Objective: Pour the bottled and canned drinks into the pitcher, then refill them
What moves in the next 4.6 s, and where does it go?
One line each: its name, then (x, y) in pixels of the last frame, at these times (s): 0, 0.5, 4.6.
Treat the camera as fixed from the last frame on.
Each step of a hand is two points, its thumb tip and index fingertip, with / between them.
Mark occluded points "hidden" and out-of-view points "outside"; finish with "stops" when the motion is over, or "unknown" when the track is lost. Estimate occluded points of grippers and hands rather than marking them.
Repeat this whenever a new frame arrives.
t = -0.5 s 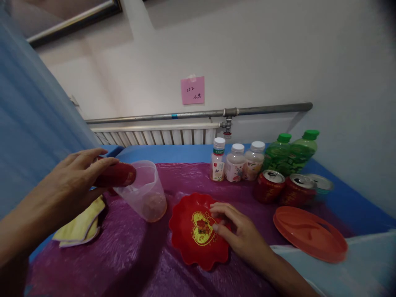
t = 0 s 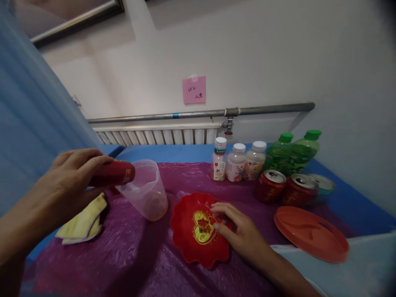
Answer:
red drink can: (112, 174) (97, 187) hidden
left hand: (107, 180)/(113, 164) (106, 195)/(95, 190) unknown
right hand: (217, 221)/(210, 213) (214, 221)/(208, 214) (191, 211)/(186, 188)

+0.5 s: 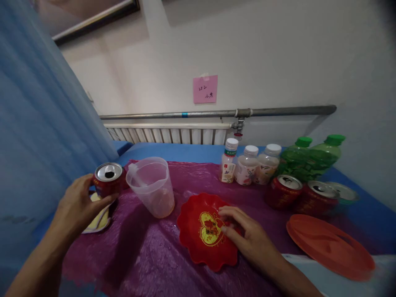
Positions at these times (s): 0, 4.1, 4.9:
red drink can: (283, 192) hidden (143, 171)
right hand: (224, 224)/(217, 217) (202, 212)/(197, 189) (230, 217)/(225, 204)

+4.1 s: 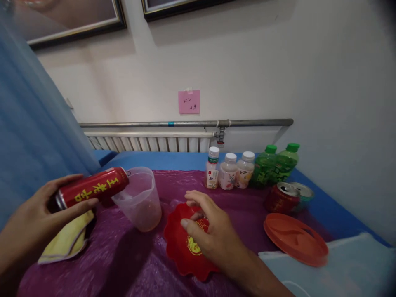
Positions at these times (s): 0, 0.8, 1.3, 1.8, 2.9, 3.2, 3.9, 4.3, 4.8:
right hand: (188, 219)/(182, 197) (214, 222)/(209, 209) (212, 223)/(207, 212) (211, 223)/(207, 211) (211, 224)/(206, 213) stops

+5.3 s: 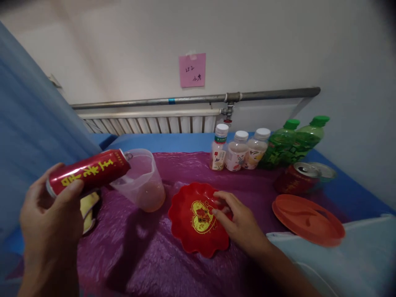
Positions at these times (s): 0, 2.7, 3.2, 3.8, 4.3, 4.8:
red drink can: (88, 174) (83, 182) (83, 182) (83, 182) hidden hidden
red drink can: (297, 179) (277, 178) (172, 224) (79, 167) (114, 165) (123, 170)
right hand: (215, 207)/(211, 197) (270, 185)/(275, 172) (176, 240)/(167, 215) (196, 207)/(188, 186) (215, 201)/(212, 188) (218, 200)/(215, 191)

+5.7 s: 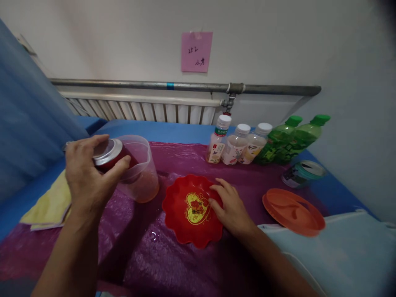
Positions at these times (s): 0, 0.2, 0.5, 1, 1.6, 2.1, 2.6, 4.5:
red drink can: (114, 157) (115, 156) (114, 156) (113, 156) (113, 156) (109, 156) (69, 164) (98, 170)
left hand: (126, 156)/(107, 135) (126, 157)/(107, 135) (126, 157)/(107, 135) (126, 157)/(105, 135) (127, 158)/(106, 135) (119, 154)/(91, 132) (69, 181)/(41, 162) (112, 182)/(102, 173)
right hand: (212, 197)/(207, 188) (212, 198)/(207, 190) (211, 199)/(206, 191) (211, 199)/(206, 192) (212, 200)/(206, 193) (212, 199)/(206, 192) (212, 198)/(206, 192) (158, 180)/(162, 153)

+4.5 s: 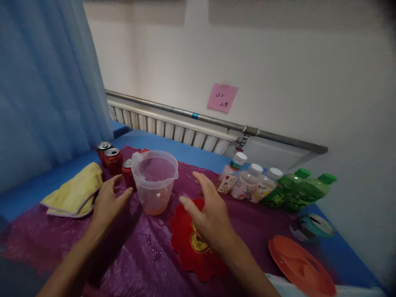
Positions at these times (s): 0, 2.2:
left hand: (135, 186)/(125, 175) (124, 144)/(115, 126)

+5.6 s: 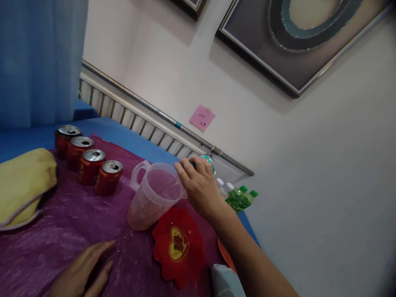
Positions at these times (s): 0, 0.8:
left hand: (103, 269)/(111, 246) (111, 266)/(113, 247)

